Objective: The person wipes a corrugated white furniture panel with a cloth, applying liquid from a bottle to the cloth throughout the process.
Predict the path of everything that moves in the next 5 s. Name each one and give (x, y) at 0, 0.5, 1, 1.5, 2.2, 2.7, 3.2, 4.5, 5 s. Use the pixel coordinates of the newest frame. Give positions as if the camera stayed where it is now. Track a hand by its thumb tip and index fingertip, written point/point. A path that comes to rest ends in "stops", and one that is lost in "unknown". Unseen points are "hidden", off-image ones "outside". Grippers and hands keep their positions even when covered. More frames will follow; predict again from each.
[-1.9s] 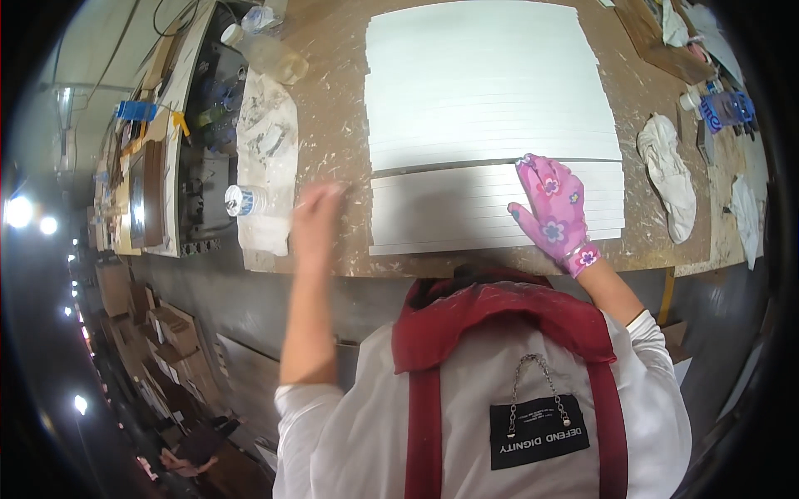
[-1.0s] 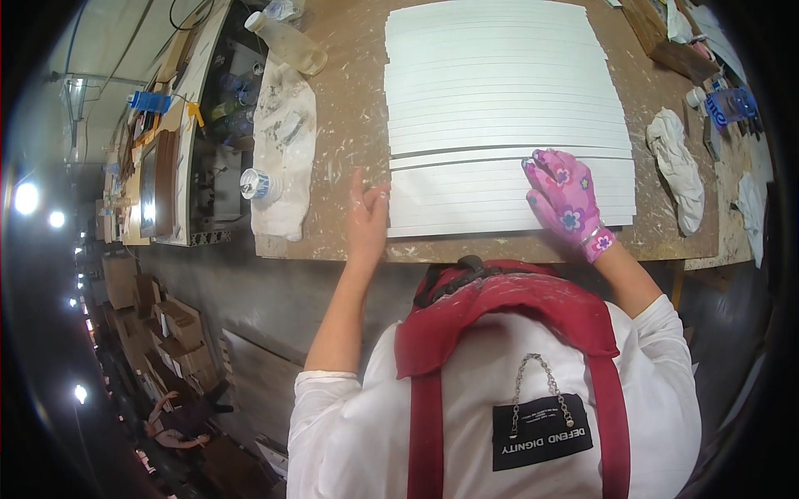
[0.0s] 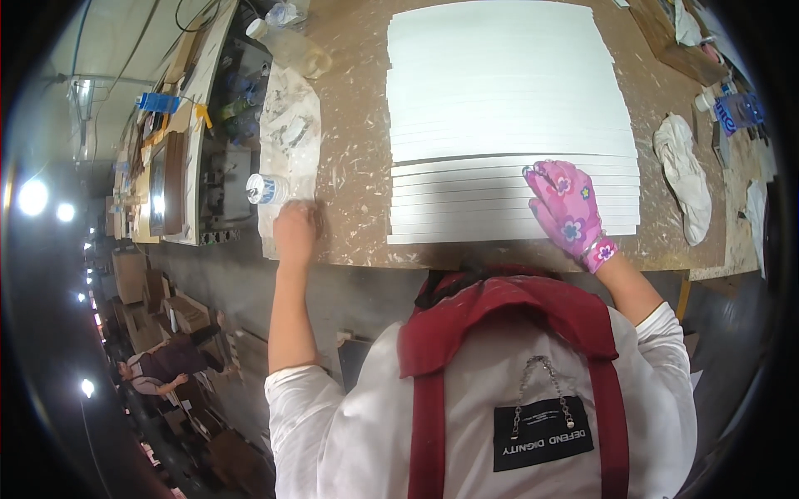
off-white wiping cloth: (683, 176) (672, 149) (446, 164) (412, 172) (665, 209) (663, 196) (403, 137) (679, 119) (498, 134)
left hand: (318, 210)/(315, 186) (489, 246)/(473, 183) (544, 245)/(537, 181) (551, 235)/(541, 174) (406, 174)/(392, 151) (437, 228)/(424, 179) (453, 239)/(466, 213) (448, 28)/(449, 16) (429, 114)/(437, 116)
right hand: (538, 203)/(534, 176) (681, 180)/(689, 160) (512, 174)/(492, 151) (431, 190)/(427, 181) (668, 206)/(676, 199) (663, 200)/(668, 173) (431, 165)/(424, 156) (706, 111)/(695, 101) (581, 110)/(576, 121)

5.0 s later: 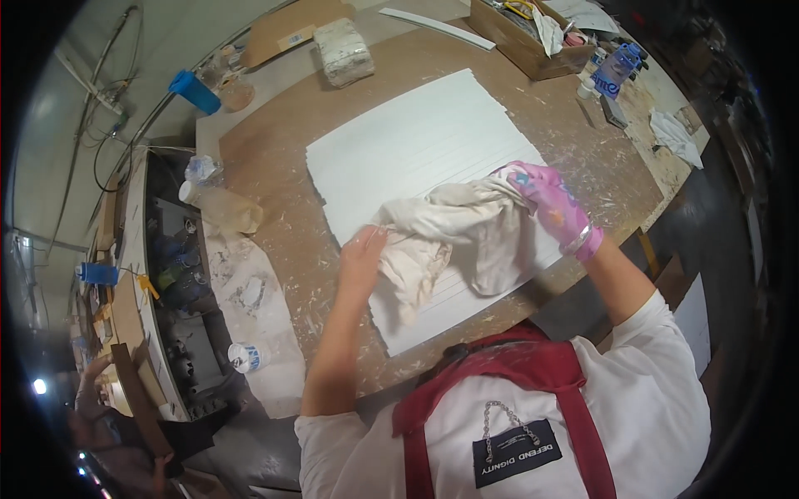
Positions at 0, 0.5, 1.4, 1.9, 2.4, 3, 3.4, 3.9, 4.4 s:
off-white wiping cloth: (456, 231) (355, 291) (377, 299) (418, 238) (413, 242) (413, 260) (422, 244) (393, 260) (558, 179)
clear bottle of yellowish liquid with white cap: (225, 208) (225, 208) (225, 208) (265, 179) (319, 248) (315, 250) (317, 256) (321, 239) (221, 199)
left hand: (380, 233)/(385, 231) (291, 292)/(284, 264) (277, 231)/(262, 223) (274, 202)/(244, 183) (315, 263)/(335, 220) (314, 253)/(351, 219) (303, 271)/(332, 226) (313, 259)/(307, 220) (233, 197)/(206, 197)
right hand: (510, 177)/(508, 186) (377, 284)/(357, 255) (399, 303)/(368, 280) (433, 235)/(417, 225) (434, 222)/(411, 208) (428, 230)/(405, 226) (441, 221)/(419, 214) (422, 233)/(398, 235) (583, 175)/(573, 160)

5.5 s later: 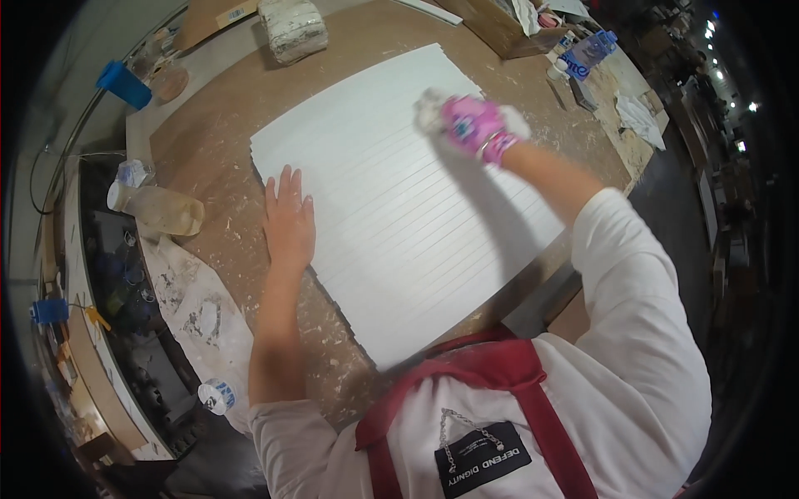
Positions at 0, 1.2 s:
off-white wiping cloth: (456, 117) (523, 104)
right hand: (405, 145)/(404, 142) (501, 106)/(501, 99)

